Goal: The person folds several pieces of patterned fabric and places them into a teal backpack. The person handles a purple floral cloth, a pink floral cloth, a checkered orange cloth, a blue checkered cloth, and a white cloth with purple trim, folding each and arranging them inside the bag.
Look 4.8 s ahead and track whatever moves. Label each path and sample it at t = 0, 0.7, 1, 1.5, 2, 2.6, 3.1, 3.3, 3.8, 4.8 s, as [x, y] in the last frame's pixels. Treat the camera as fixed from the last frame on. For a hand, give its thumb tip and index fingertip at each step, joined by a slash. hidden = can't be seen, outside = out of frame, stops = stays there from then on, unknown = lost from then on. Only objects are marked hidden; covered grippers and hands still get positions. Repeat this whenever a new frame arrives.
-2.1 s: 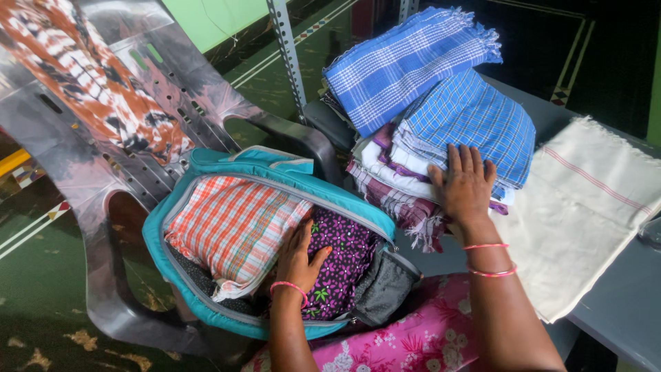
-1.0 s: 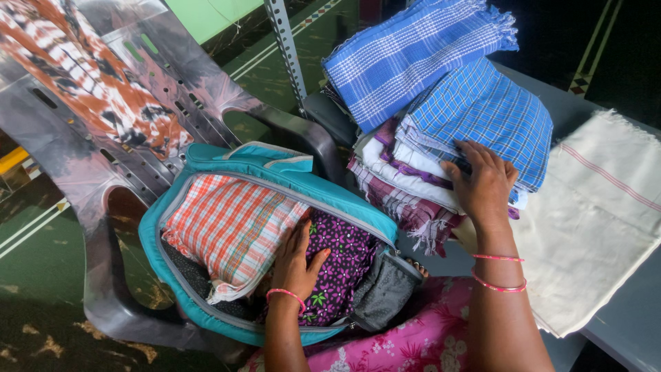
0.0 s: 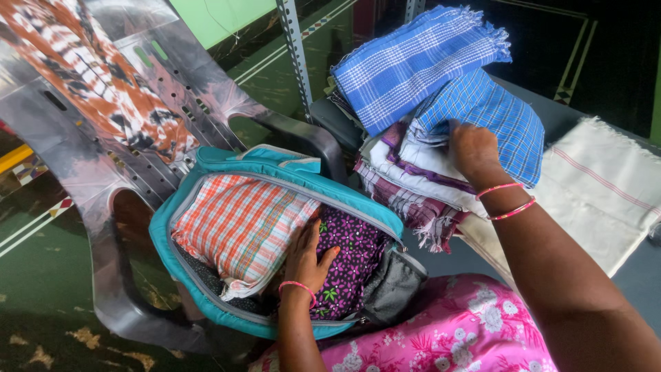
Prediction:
blue small-checkered cloth: [485, 124] [563, 126] [388, 222] [353, 252] [351, 253] [387, 270] [403, 262] [400, 235] [369, 253] [382, 256]
left hand: [337, 248]/[316, 219] [335, 236]/[318, 210] [314, 255]/[322, 229] [280, 236]/[301, 228] [285, 239]/[287, 232] [336, 285]/[351, 275] [319, 299]/[330, 239] [342, 287]/[341, 243] [274, 235]/[301, 225] [341, 272]/[337, 259]
right hand: [455, 141]/[456, 127] [607, 96]/[610, 72] [461, 171]/[451, 165] [410, 201]/[399, 197] [409, 201]/[405, 184] [395, 258]/[403, 178] [437, 228]/[431, 216] [440, 191]/[431, 189] [418, 190]/[406, 188] [412, 220]/[413, 184]

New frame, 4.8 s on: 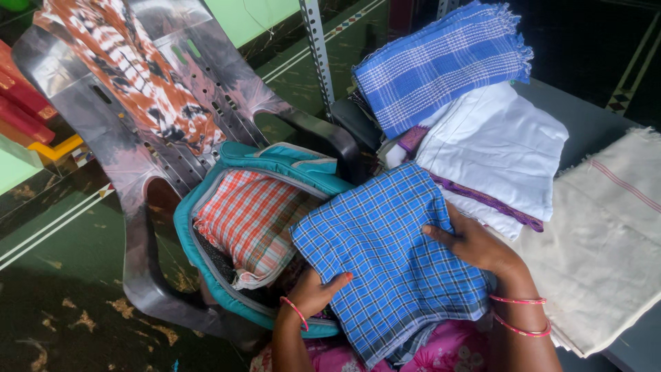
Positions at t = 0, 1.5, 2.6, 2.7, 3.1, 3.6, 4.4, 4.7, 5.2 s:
blue small-checkered cloth: [390, 263] [325, 254] [280, 230] [280, 231] [284, 224] [270, 227] [268, 235] [261, 227] [265, 208]
left hand: [350, 276]/[348, 263] [302, 261]/[305, 253] [229, 220]/[225, 238] [222, 213]/[212, 225] [217, 210]/[214, 212] [243, 207]/[238, 188] [229, 186]/[225, 193] [248, 184]/[234, 184] [302, 218]/[272, 201]
right hand: [424, 230]/[428, 193] [374, 216]/[372, 179] [290, 187]/[293, 170] [291, 182]/[297, 165] [287, 176]/[290, 164] [293, 180]/[280, 170] [292, 180]/[285, 173] [292, 173]/[287, 170] [327, 182]/[327, 183]

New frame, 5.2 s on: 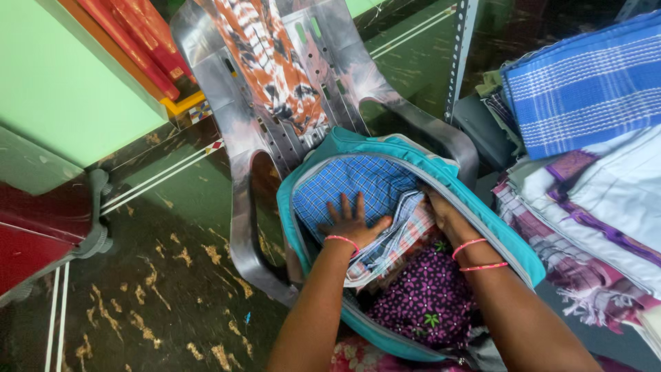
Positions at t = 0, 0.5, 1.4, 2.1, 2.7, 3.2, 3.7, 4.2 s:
blue small-checkered cloth: [356, 202] [357, 200] [364, 213] stops
left hand: [391, 219]/[359, 193] [376, 227]/[369, 206] [384, 244]/[359, 215] [434, 252]/[411, 227] [441, 259]/[417, 223] [461, 255]/[470, 241] [529, 282]/[527, 240] [525, 282]/[533, 248]
right hand: [420, 184]/[418, 184] [420, 205]/[418, 196] [443, 290]/[451, 249] [449, 275]/[458, 244] [445, 275]/[456, 241] [646, 246]/[651, 233] [628, 243]/outside [651, 248]/outside

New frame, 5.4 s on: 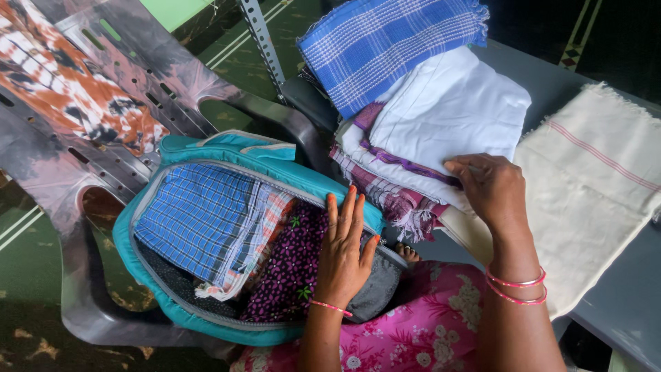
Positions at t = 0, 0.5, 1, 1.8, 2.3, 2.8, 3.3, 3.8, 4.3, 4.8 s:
white cloth with purple trim: [446, 119] [446, 120] [445, 112] [450, 113] [447, 107] [449, 114] [458, 113] [487, 113] [459, 142] [458, 136]
left hand: [378, 235]/[360, 195] [378, 237]/[362, 196] [378, 239]/[362, 197] [379, 239]/[364, 198] [378, 239]/[363, 199] [378, 239]/[364, 199] [378, 242]/[365, 200] [383, 239]/[369, 202] stops
right hand: [460, 163]/[457, 157] [482, 155]/[533, 132] [534, 141]/[519, 138] [522, 133]/[496, 141] [543, 142]/[529, 134] [529, 141]/[489, 139] [512, 139]/[500, 134] [566, 130]/[547, 121] [528, 158]/[574, 135] [445, 192]/[450, 146]

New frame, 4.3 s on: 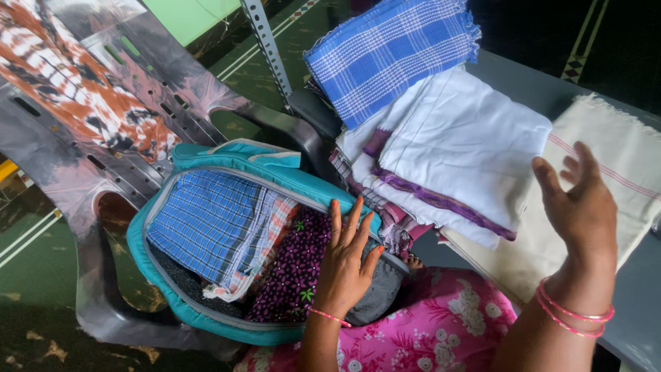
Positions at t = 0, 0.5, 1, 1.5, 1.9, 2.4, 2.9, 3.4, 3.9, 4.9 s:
white cloth with purple trim: [460, 153] [458, 147] [463, 146] [502, 126] [539, 179] [402, 204] [272, 238] [276, 230] [223, 232] [230, 231]
left hand: [380, 248]/[370, 212] [380, 249]/[370, 215] [380, 251]/[371, 215] [381, 250]/[373, 215] [385, 248]/[363, 213] [310, 244]/[312, 227] [150, 279]/[179, 239] [207, 258]/[192, 256] [187, 257]/[151, 266] [232, 224]/[207, 208]
right hand: [526, 168]/[572, 147] [445, 201]/[450, 156] [438, 205]/[442, 156] [528, 157]/[541, 128] [564, 162]/[566, 140] [447, 197]/[460, 199] [327, 255]/[329, 231] [327, 247]/[326, 241] [298, 243]/[278, 230] [265, 250]/[269, 224]

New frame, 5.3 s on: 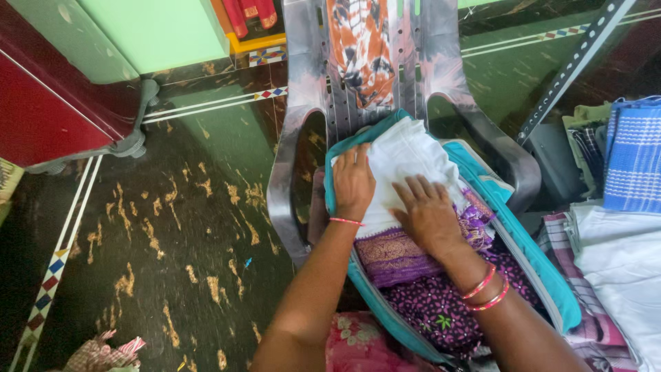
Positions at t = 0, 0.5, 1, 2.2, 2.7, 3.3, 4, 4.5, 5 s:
white cloth with purple trim: [405, 202] [404, 200] [401, 205] [398, 208] [397, 211] [393, 208] [386, 207] [385, 213] [386, 191]
left hand: [372, 161]/[370, 148] [359, 138]/[363, 138] [358, 125]/[358, 123] [373, 144]/[365, 148] [369, 149]/[360, 140] [374, 152]/[365, 147] [375, 150]/[368, 149] [387, 153]/[382, 146] [440, 223]/[418, 177]
right hand: [389, 211]/[393, 183] [389, 213]/[388, 186] [374, 187]/[377, 160] [446, 254]/[451, 221] [468, 240]/[476, 209] [470, 238]/[472, 209] [468, 241]/[470, 212] [464, 247]/[465, 215] [458, 241]/[458, 222]

